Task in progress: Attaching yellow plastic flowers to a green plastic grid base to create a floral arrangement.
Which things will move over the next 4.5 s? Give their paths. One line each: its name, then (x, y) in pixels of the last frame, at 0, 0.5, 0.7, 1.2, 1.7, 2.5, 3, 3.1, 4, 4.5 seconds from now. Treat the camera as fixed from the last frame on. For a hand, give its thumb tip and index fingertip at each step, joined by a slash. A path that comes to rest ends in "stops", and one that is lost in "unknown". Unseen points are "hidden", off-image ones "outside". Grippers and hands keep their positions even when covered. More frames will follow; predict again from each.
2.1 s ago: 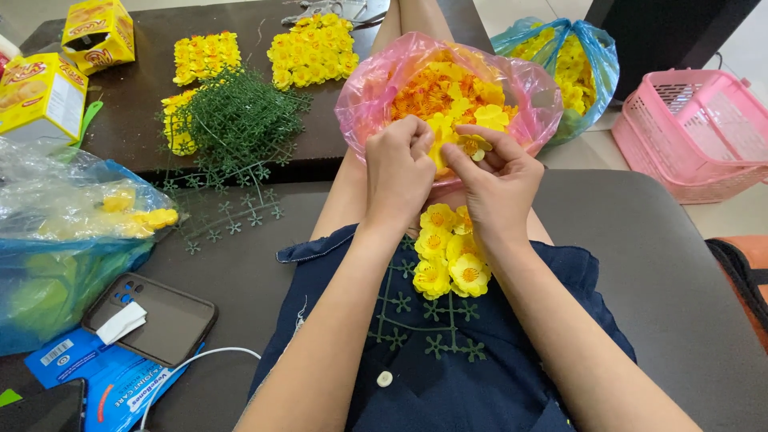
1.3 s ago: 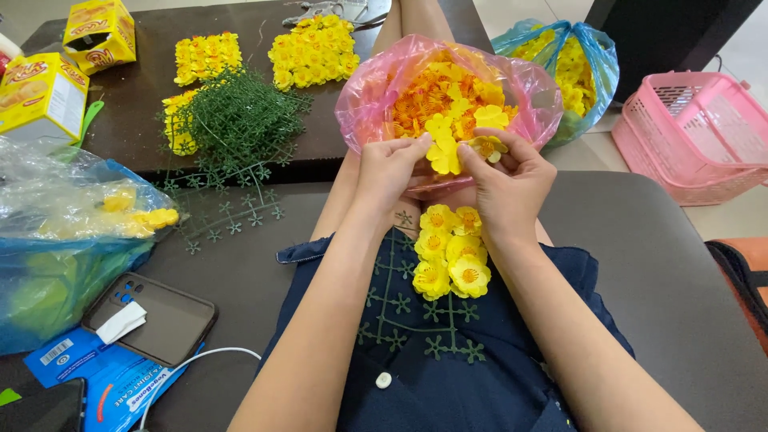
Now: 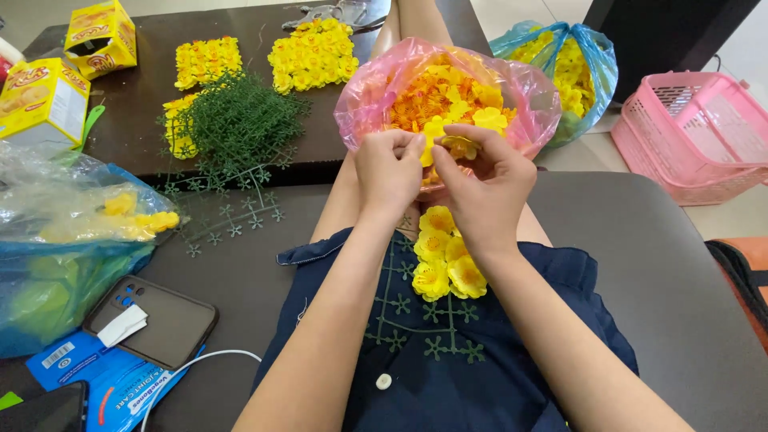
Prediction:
layered yellow plastic flower: (460, 146) (471, 145) (473, 146) (478, 147) (482, 147) (478, 156) (474, 155) (483, 153) (467, 148) (435, 164)
left hand: (422, 135)/(426, 138) (428, 135)/(429, 138) (430, 134)/(431, 137) (432, 130)/(434, 135) (434, 153)/(433, 127) (446, 155)/(449, 127) (432, 174)/(420, 146) (403, 171)/(407, 146) (416, 147)/(415, 132) (423, 155)/(423, 145)
right hand: (434, 146)/(448, 122) (434, 149)/(458, 125) (436, 148)/(460, 124) (440, 147)/(465, 123) (445, 149)/(470, 126) (451, 160)/(469, 141) (442, 170)/(458, 154) (454, 168)/(466, 153) (453, 140)/(444, 144) (420, 169)/(432, 158)

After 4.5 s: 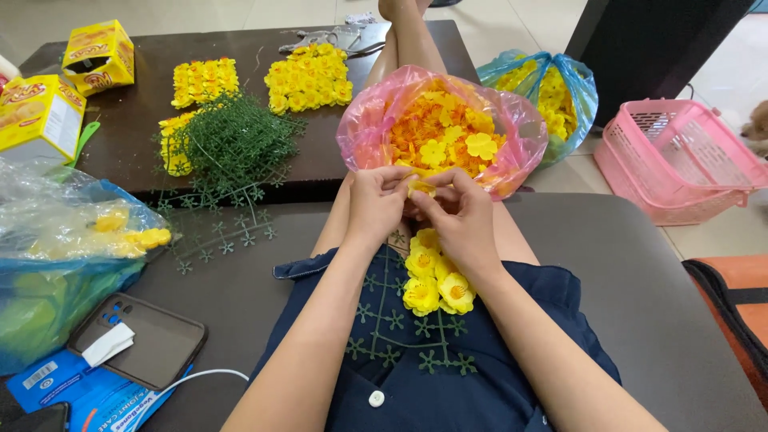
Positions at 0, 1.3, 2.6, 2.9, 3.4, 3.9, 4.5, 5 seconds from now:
layered yellow plastic flower: (426, 186) (433, 183) (438, 183) (431, 176) (435, 183) (476, 172) (489, 162) (467, 173)
left hand: (415, 177)/(415, 167) (417, 183)/(422, 170) (426, 186)/(432, 169) (416, 182)/(420, 172) (423, 183)/(428, 181) (423, 170)/(421, 162) (440, 141)/(433, 135) (422, 188)/(435, 183)
right hand: (412, 191)/(423, 180) (417, 189)/(432, 180) (423, 183)/(452, 171) (424, 183)/(436, 168) (426, 187)/(430, 181) (467, 163)/(471, 156) (484, 156)/(493, 149) (438, 171)/(461, 156)

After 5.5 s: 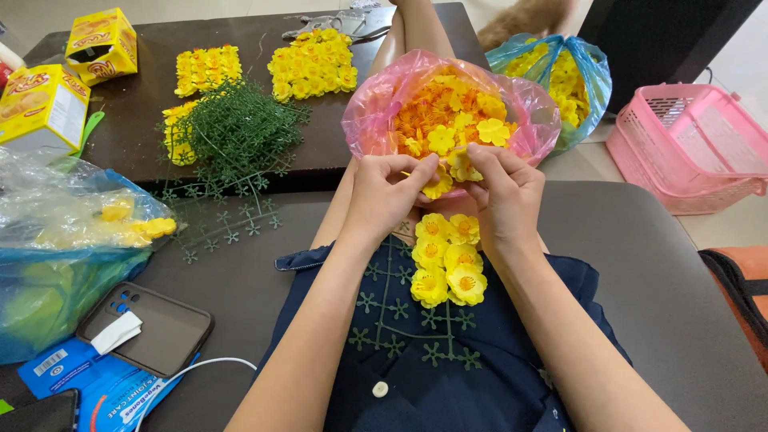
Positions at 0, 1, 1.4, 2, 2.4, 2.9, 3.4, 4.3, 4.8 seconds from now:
layered yellow plastic flower: (469, 162) (476, 161) (505, 119) (450, 146) (417, 156) (410, 168) (415, 171) (424, 165) (430, 164)
yellow petal piece: hidden (435, 170) (417, 152) (408, 161) (401, 154) (406, 161) hidden hidden hidden
left hand: (439, 156)/(438, 171) (440, 172)/(440, 173) (404, 162)/(410, 162) (406, 156)/(401, 150) (394, 153)/(392, 147) (402, 158)/(402, 145) (409, 168)/(413, 153) (416, 161)/(422, 157) (412, 157)/(422, 154)
right hand: (473, 142)/(467, 141) (445, 167)/(470, 146) (485, 126)/(508, 106) (421, 156)/(444, 139) (406, 161)/(400, 147) (413, 179)/(417, 165) (415, 177)/(423, 165) (420, 172)/(431, 164) (421, 160)/(431, 148)

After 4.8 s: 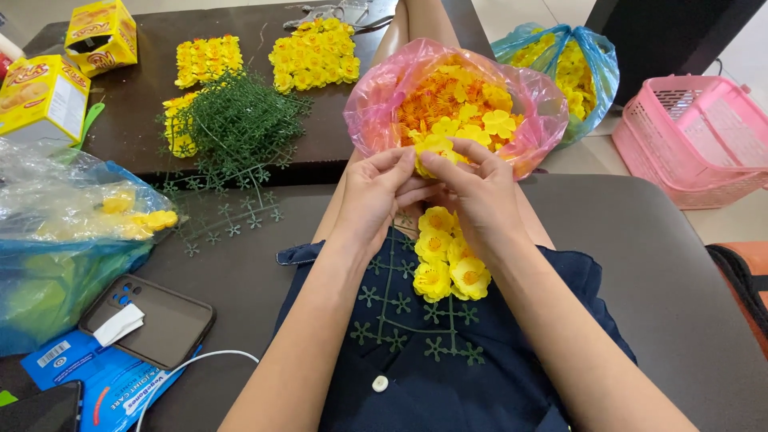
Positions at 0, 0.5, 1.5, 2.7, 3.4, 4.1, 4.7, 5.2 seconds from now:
green plastic grid with yellow flowers: (426, 284) (426, 284) (428, 167) (424, 168) (424, 171) stops
layered yellow plastic flower: (434, 157) (480, 153) (526, 144) (500, 166) (507, 165) (484, 170) (474, 178) (475, 180)
left hand: (416, 150)/(426, 147) (453, 217)/(441, 213) (468, 172)/(468, 169) (482, 183)/(464, 164) (475, 190)/(476, 176) (454, 174)/(463, 176) (453, 175)/(470, 168) (456, 173)/(472, 165)
right hand: (425, 153)/(436, 141) (470, 150)/(478, 144) (529, 138)/(524, 136) (501, 161)/(501, 162) (502, 159)/(506, 155) (480, 172)/(492, 164) (469, 183)/(482, 174) (468, 185)/(481, 177)

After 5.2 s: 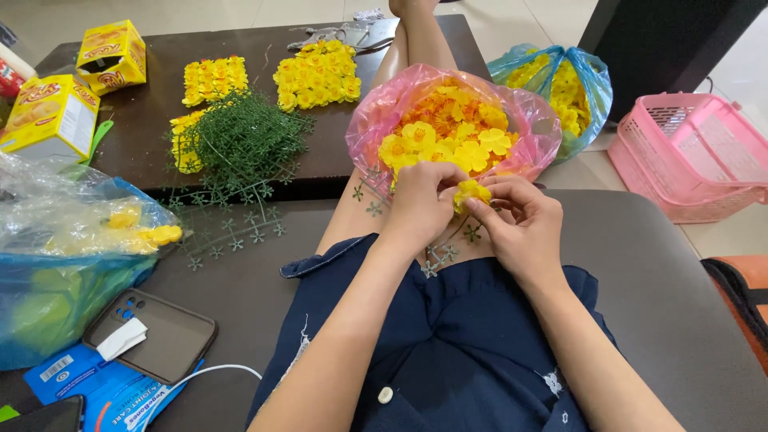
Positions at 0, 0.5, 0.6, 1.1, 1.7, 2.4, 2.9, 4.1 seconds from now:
green plastic grid with yellow flowers: (426, 190) (428, 189) (429, 189) (428, 188) (441, 150) (438, 299) stops
layered yellow plastic flower: (472, 194) (476, 191) (476, 190) (475, 193) (498, 158) (420, 240) stops
left hand: (453, 188)/(469, 180) (459, 188)/(473, 179) (459, 187)/(472, 179) (465, 185)/(473, 182) (375, 116)/(374, 113) (410, 201)/(403, 175) (432, 126)/(423, 94) (431, 139)/(429, 127)
right hand: (465, 199)/(477, 192) (472, 198)/(481, 193) (474, 198)/(484, 193) (474, 193)/(481, 192) (505, 155)/(503, 164) (413, 227)/(407, 214) (434, 190)/(436, 169) (493, 168)/(502, 152)

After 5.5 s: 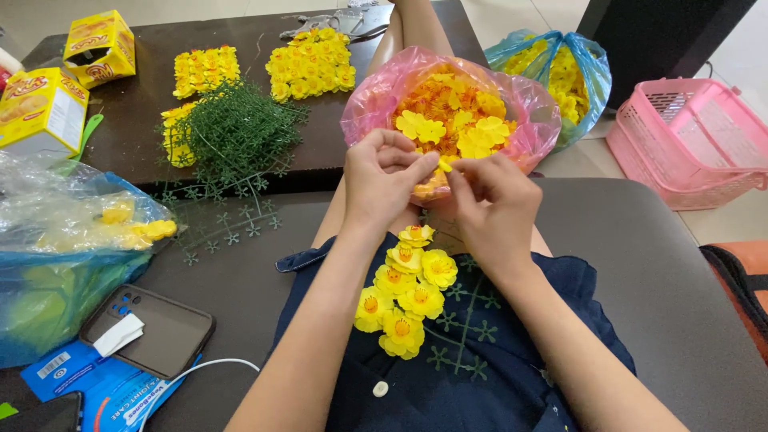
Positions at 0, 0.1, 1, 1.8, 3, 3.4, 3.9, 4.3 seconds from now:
yellow petal piece: (442, 164) (445, 160) (444, 169) (440, 173) (380, 163) (404, 156) (416, 160) (419, 161)
left hand: (435, 156)/(411, 146) (442, 146)/(419, 143) (436, 185)/(447, 175) (440, 162)/(439, 171) (376, 170)/(388, 169) (395, 155)/(393, 144) (406, 162)/(407, 149) (409, 167)/(420, 155)
right hand: (452, 170)/(448, 164) (452, 161)/(455, 165) (460, 162)/(447, 169) (453, 164)/(434, 168) (461, 100)/(448, 103) (418, 162)/(420, 145) (407, 175)/(420, 161) (413, 168)/(427, 163)

